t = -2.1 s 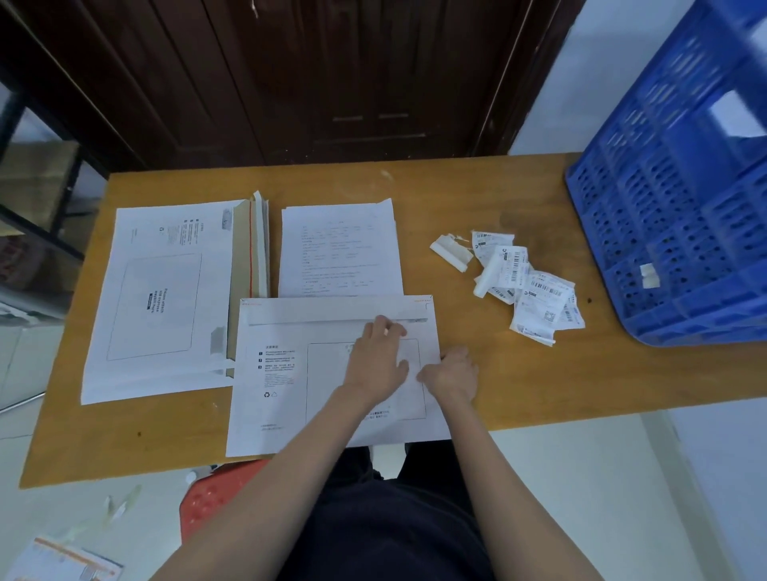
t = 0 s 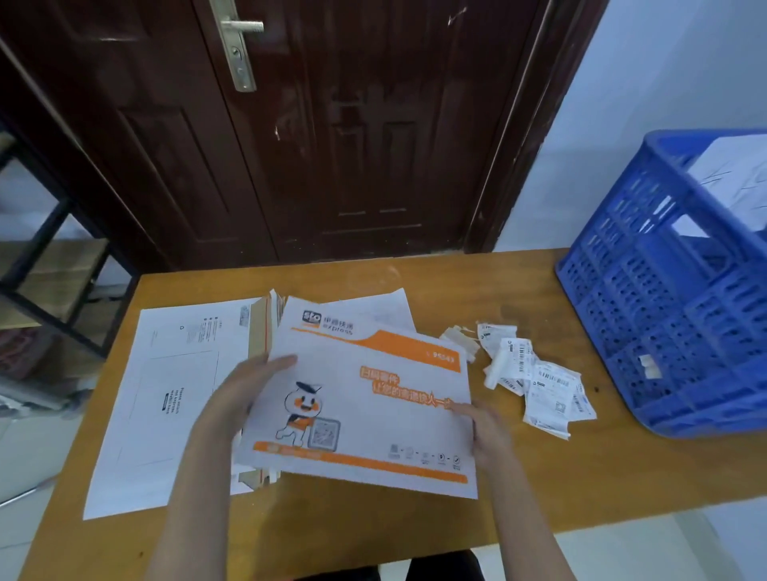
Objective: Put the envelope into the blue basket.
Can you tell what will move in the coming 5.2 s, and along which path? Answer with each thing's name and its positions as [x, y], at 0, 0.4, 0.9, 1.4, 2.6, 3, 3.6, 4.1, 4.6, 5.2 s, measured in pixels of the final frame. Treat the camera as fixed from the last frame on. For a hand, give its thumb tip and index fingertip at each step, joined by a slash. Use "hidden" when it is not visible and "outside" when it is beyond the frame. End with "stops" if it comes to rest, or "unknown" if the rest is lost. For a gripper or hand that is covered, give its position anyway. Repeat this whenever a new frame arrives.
white and orange express envelope: [362, 401] [373, 417] [410, 403] outside outside outside [711, 293] [700, 305] [709, 307] [709, 307]
left hand: [300, 355]/[300, 360] [290, 406]/[286, 408] [304, 364]/[310, 363] [743, 265]/[675, 264] outside [724, 258]/[679, 266] [660, 295]/[642, 297] [651, 307]/[627, 307] [682, 284]/[642, 286] outside/[752, 215]
right hand: [440, 409]/[446, 403] [448, 401]/[460, 393] [509, 360]/[517, 349] outside outside outside [751, 291]/[755, 290] [743, 301]/[746, 303] outside outside

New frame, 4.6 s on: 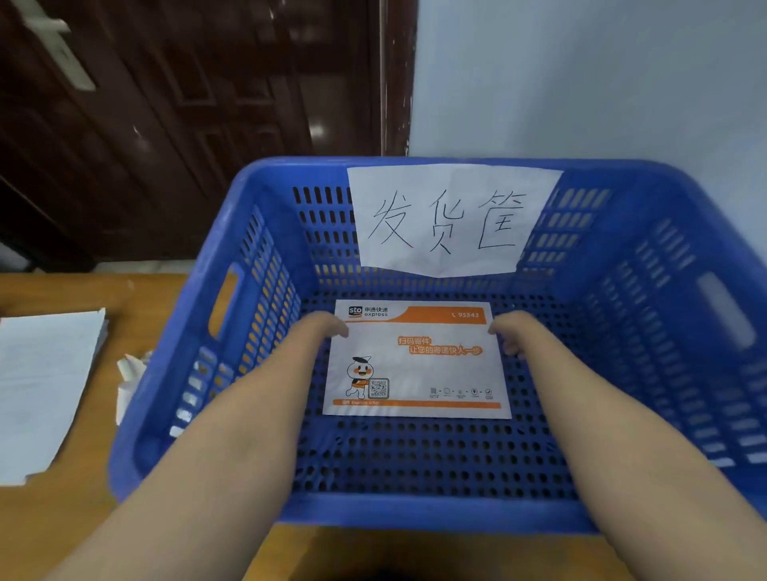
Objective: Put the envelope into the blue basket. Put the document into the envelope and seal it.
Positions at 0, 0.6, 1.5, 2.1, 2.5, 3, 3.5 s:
left hand: [348, 333]/[326, 329] [309, 262]/[290, 271] outside outside outside outside outside
right hand: [488, 333]/[500, 338] [399, 263]/[418, 278] outside outside outside outside outside

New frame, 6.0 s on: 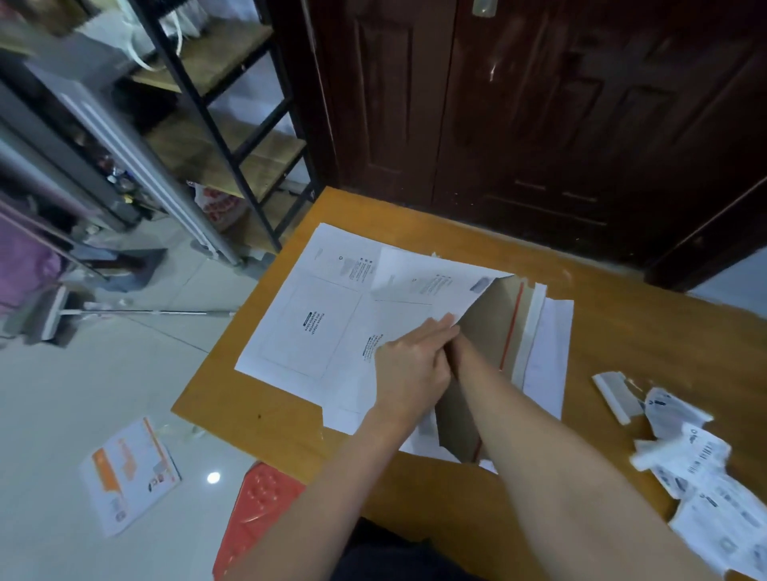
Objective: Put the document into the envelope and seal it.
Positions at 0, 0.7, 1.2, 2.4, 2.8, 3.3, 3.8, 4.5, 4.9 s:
white and orange express envelope: [401, 347] [417, 338] [384, 313] [386, 346] [384, 346] [349, 339] [339, 339] [355, 350] [372, 352]
printed document sheet: [546, 359] [546, 359] [546, 359] [507, 392] [522, 403] [551, 344] [493, 371] [467, 362] [456, 359]
left hand: [437, 334]/[459, 328] [417, 300]/[437, 293] [376, 292]/[397, 281] [418, 343]/[432, 326] [422, 344]/[431, 321] [385, 332]/[394, 307] [377, 333]/[391, 307] [393, 340]/[408, 317] [404, 340]/[420, 310]

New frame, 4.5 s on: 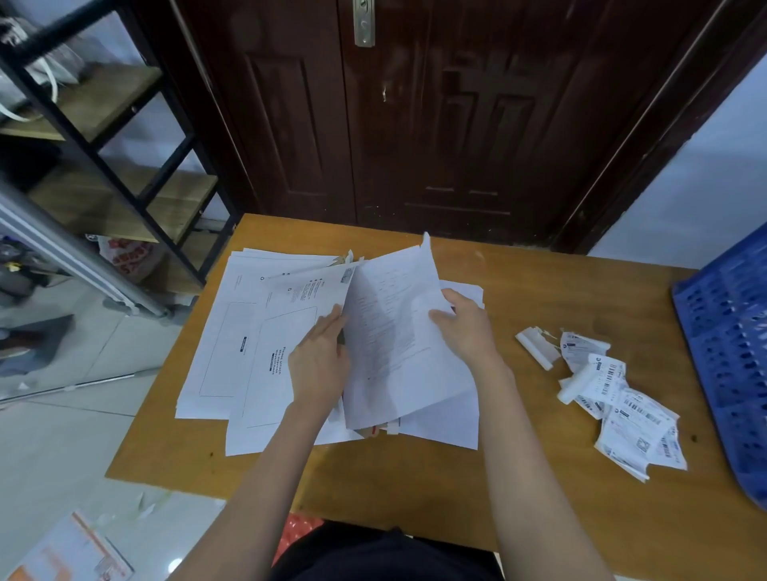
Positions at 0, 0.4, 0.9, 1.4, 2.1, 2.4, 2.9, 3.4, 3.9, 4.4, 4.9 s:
white and orange express envelope: [300, 359] [316, 357] [349, 352] [355, 351] [365, 355] [368, 358] [423, 370] [422, 398] [427, 397] [442, 401] [444, 400]
printed document sheet: [398, 335] [388, 335] [395, 327] [396, 319] hidden hidden hidden hidden hidden hidden hidden
left hand: [335, 341]/[345, 316] [344, 337]/[354, 306] [383, 332]/[381, 304] [383, 326]/[384, 298] [349, 337]/[349, 326] [332, 370]/[299, 358] [350, 381]/[355, 419] [379, 346]/[383, 350] [359, 335]/[337, 329] [363, 353]/[363, 347] [364, 353]/[364, 348]
right hand: [434, 304]/[431, 291] [411, 329]/[414, 315] [390, 335]/[385, 324] [387, 342]/[393, 336] [420, 349]/[451, 343] [429, 371]/[451, 338] [484, 336]/[467, 315] [472, 350]/[457, 338] [466, 351]/[457, 339] [413, 339]/[404, 323] [402, 336]/[393, 340]

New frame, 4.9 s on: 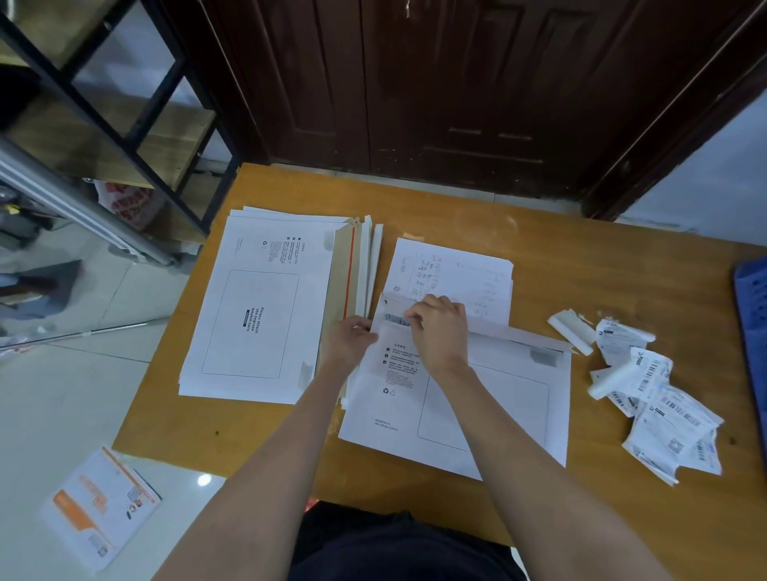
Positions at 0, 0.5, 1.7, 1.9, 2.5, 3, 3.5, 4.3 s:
white and orange express envelope: [461, 389] [459, 395] [414, 393] [417, 391] [423, 393] [420, 394] [413, 393] [424, 388]
left hand: [376, 334]/[376, 328] [376, 336]/[377, 329] [450, 398]/[463, 377] [463, 416]/[476, 381] [348, 336]/[356, 294] [355, 348]/[358, 326] [365, 350]/[358, 319] [356, 333]/[353, 309]
right hand: [418, 317]/[408, 321] [415, 337]/[404, 323] [518, 347]/[500, 367] [528, 329]/[512, 358] [437, 329]/[444, 306] [485, 357]/[493, 353] [461, 373]/[498, 354] [490, 353]/[508, 338]

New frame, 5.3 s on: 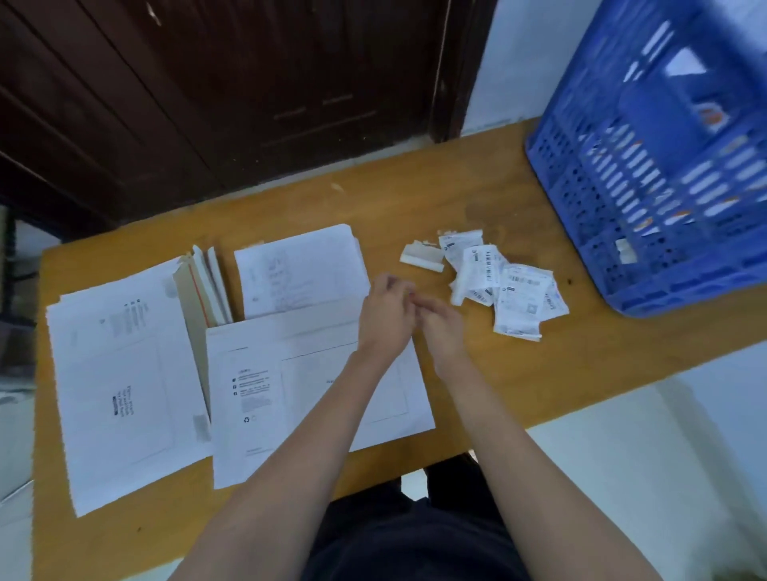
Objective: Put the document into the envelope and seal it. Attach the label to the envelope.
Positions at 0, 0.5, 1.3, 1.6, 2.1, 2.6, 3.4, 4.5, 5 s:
curled white shipping label: [478, 271] [483, 265] [435, 300] [377, 330] [318, 347] [316, 361] [311, 353] [351, 345] [302, 352]
left hand: [405, 301]/[412, 290] [471, 277]/[450, 268] [441, 287]/[433, 288] [376, 313]/[368, 315] [294, 315]/[313, 340] [289, 325]/[306, 350] [292, 330]/[302, 351] [286, 327]/[295, 348] [277, 329]/[293, 348]
right hand: [412, 312]/[403, 301] [499, 316]/[487, 308] [443, 289]/[435, 284] [372, 309]/[369, 314] [310, 330]/[307, 334] [306, 343]/[308, 357] [307, 342]/[301, 352] [302, 316]/[305, 330] [309, 304]/[301, 351]

